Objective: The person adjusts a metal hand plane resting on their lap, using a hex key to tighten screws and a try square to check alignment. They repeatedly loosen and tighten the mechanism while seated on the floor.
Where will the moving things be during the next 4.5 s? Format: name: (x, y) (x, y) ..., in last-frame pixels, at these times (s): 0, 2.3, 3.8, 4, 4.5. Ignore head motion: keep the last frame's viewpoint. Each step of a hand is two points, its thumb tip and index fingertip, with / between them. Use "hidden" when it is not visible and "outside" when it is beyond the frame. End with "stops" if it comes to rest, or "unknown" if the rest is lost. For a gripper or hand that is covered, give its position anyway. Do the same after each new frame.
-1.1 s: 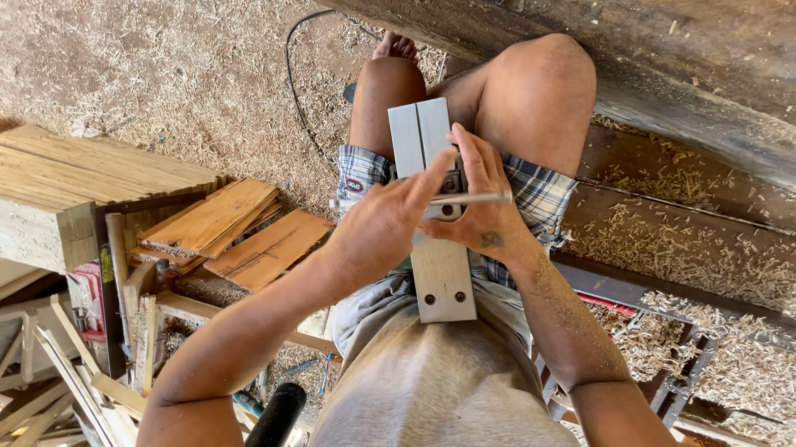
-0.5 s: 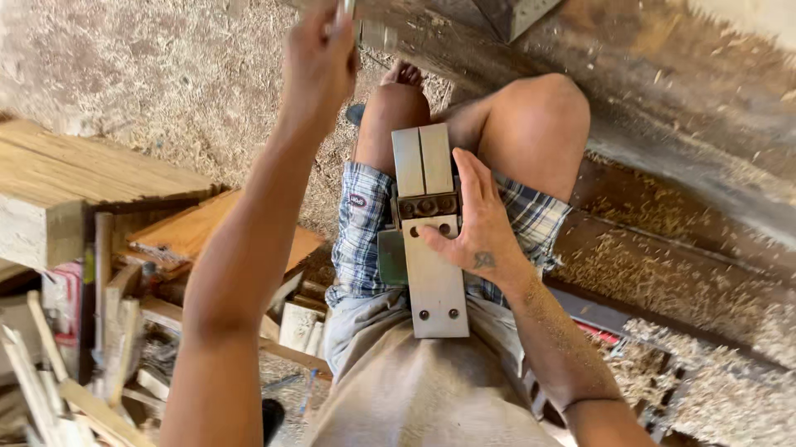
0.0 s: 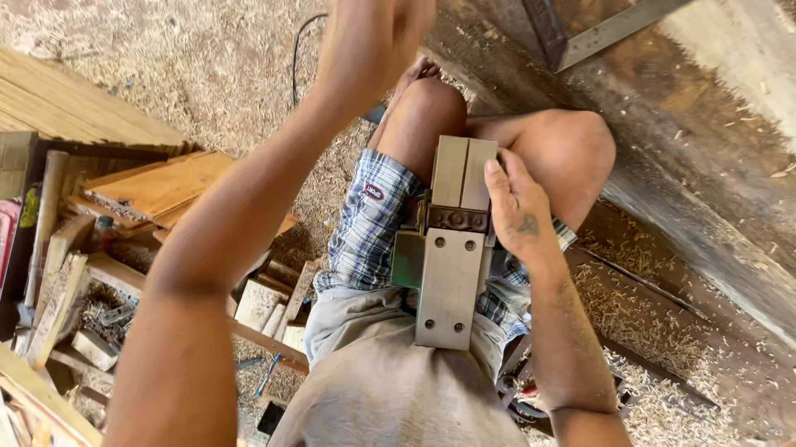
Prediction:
green electric planer with metal sole: (453, 243) (482, 227) (484, 236) stops
steel try square with dark handle: (609, 31) (549, 82) (487, 194) (487, 194) (487, 221)
left hand: (440, 16)/(418, 59) (540, 134)/(521, 101) (426, 193)/(474, 170) (426, 194)/(475, 168) (430, 228)/(477, 193)
right hand: (488, 161)/(488, 147) (454, 277)/(532, 260) (458, 282)/(517, 261) (458, 280)/(519, 262) (454, 280)/(527, 263)

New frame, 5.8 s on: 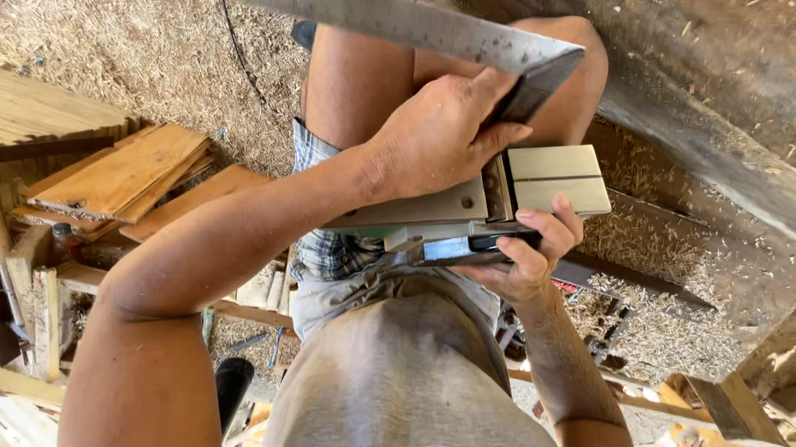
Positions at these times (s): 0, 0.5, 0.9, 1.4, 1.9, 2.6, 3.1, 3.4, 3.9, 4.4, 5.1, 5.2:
green electric planer with metal sole: (455, 211) (456, 211) (454, 211) (453, 211) (452, 224) (455, 233) (455, 236) (454, 242) (451, 208) stops
steel try square with dark handle: (458, 35) (452, 66) (450, 67) (452, 67) (448, 101) (458, 97) (454, 116) (455, 114) (440, 58) (447, 69) (445, 53) (437, 63)
left hand: (524, 129)/(504, 95) (519, 142)/(517, 94) (521, 138)/(519, 89) (521, 138)/(511, 101) (522, 167)/(516, 132) (529, 180)/(518, 151) (527, 181)/(514, 162) (527, 181)/(514, 161) (517, 131)/(497, 115) (518, 137)/(502, 115) (521, 130)/(509, 96) (523, 128)/(509, 99)

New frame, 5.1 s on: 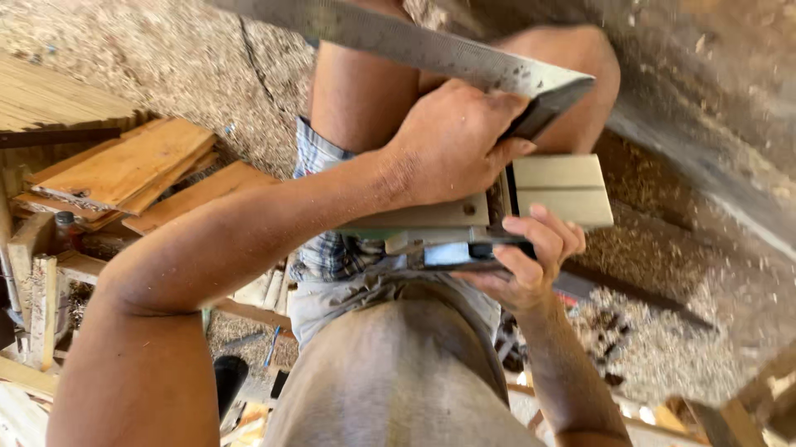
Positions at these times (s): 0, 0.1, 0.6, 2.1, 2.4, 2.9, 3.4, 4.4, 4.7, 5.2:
green electric planer with metal sole: (458, 216) (456, 216) (459, 218) (458, 242) (458, 248) (459, 245) (458, 235) (456, 217) stops
steel try square with dark handle: (460, 58) (451, 69) (461, 79) (460, 110) (458, 123) (465, 118) (460, 102) (460, 74) (457, 58) (456, 49)
left hand: (533, 139)/(522, 105) (535, 137)/(522, 107) (528, 150)/(519, 126) (526, 190)/(530, 153) (528, 186)/(554, 139) (533, 193)/(517, 176) (528, 178)/(515, 159) (528, 144)/(516, 119) stops

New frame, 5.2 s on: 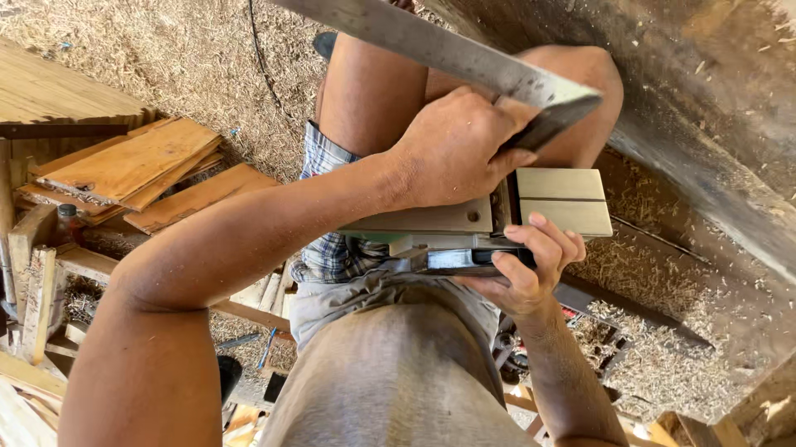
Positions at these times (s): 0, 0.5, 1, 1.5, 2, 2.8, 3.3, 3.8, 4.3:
green electric planer with metal sole: (460, 221) (462, 224) (460, 224) (461, 244) (461, 238) (460, 222) (460, 224) (463, 248) (460, 209)
steel try square with dark handle: (470, 61) (466, 72) (474, 73) (475, 109) (469, 100) (479, 71) (476, 83) (468, 130) (444, 49)
left hand: (536, 152)/(523, 131) (534, 156)/(524, 135) (535, 159)/(524, 136) (533, 193)/(532, 172) (539, 176)/(528, 153) (542, 149)/(527, 134) (546, 158)/(537, 135) (543, 192)/(535, 172) (436, 114)/(400, 172)

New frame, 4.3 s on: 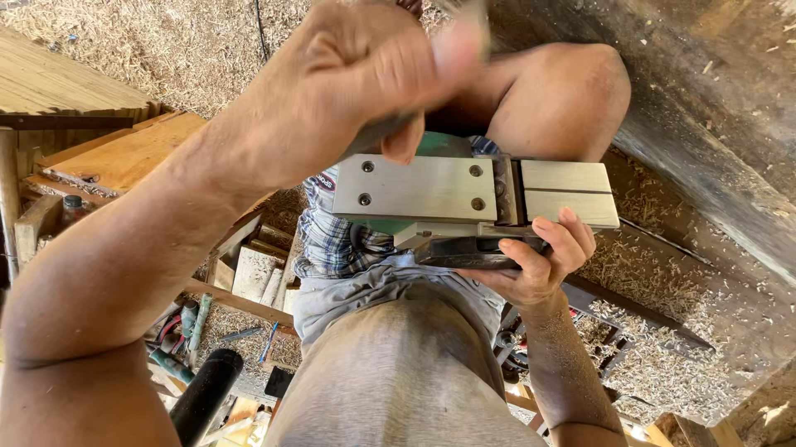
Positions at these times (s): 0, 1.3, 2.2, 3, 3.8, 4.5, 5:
green electric planer with metal sole: (465, 204) (467, 203) (467, 202) (466, 206) (466, 205) (465, 208) (464, 220)
steel try square with dark handle: (458, 37) (464, 162) (464, 161) (458, 199) (463, 187) (498, 12) (493, 60)
left hand: (449, 102)/(410, 162) (382, 173)/(438, 130) (383, 178)/(443, 131) (384, 214)/(435, 166) (386, 200)/(442, 154) (536, 119)/(548, 56) (535, 154)/(550, 101)

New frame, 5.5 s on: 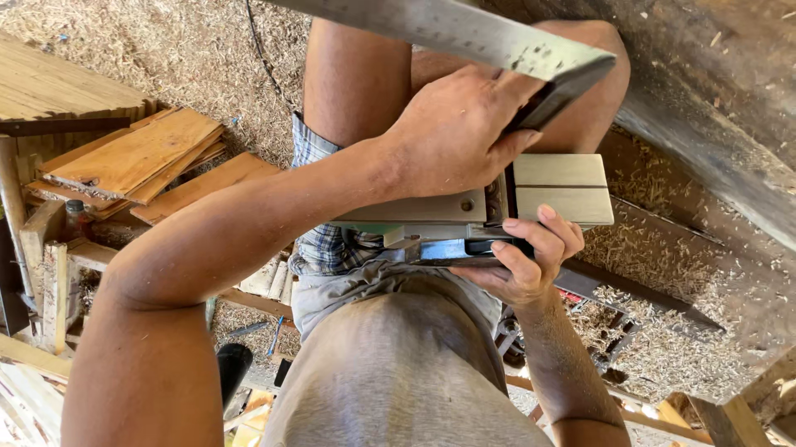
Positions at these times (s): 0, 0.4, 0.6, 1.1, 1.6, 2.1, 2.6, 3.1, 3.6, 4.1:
green electric planer with metal sole: (458, 211) (459, 221) (459, 220) (456, 210) (458, 204) (459, 192) (463, 197) (464, 198) (463, 196) (463, 212)
steel try square with dark handle: (478, 35) (452, 90) (450, 82) (486, 27) (529, 21) (469, 96) (466, 148) (466, 152) (471, 69) (495, 40)
left hand: (527, 139)/(535, 80) (520, 155)/(521, 97) (522, 157)/(528, 96) (525, 141)/(537, 83) (539, 104)/(522, 99) (369, 135)/(425, 82) (378, 160)/(453, 117) (379, 161)/(450, 117) (435, 105)/(492, 46) (530, 139)/(535, 90)
right hand: (445, 261)/(499, 248) (445, 264)/(501, 249) (446, 265)/(502, 247) (444, 260)/(499, 248) (444, 258)/(505, 245) (442, 248)/(516, 228) (441, 254)/(520, 228) (443, 252)/(508, 231) (442, 251)/(511, 235) (444, 261)/(507, 249)

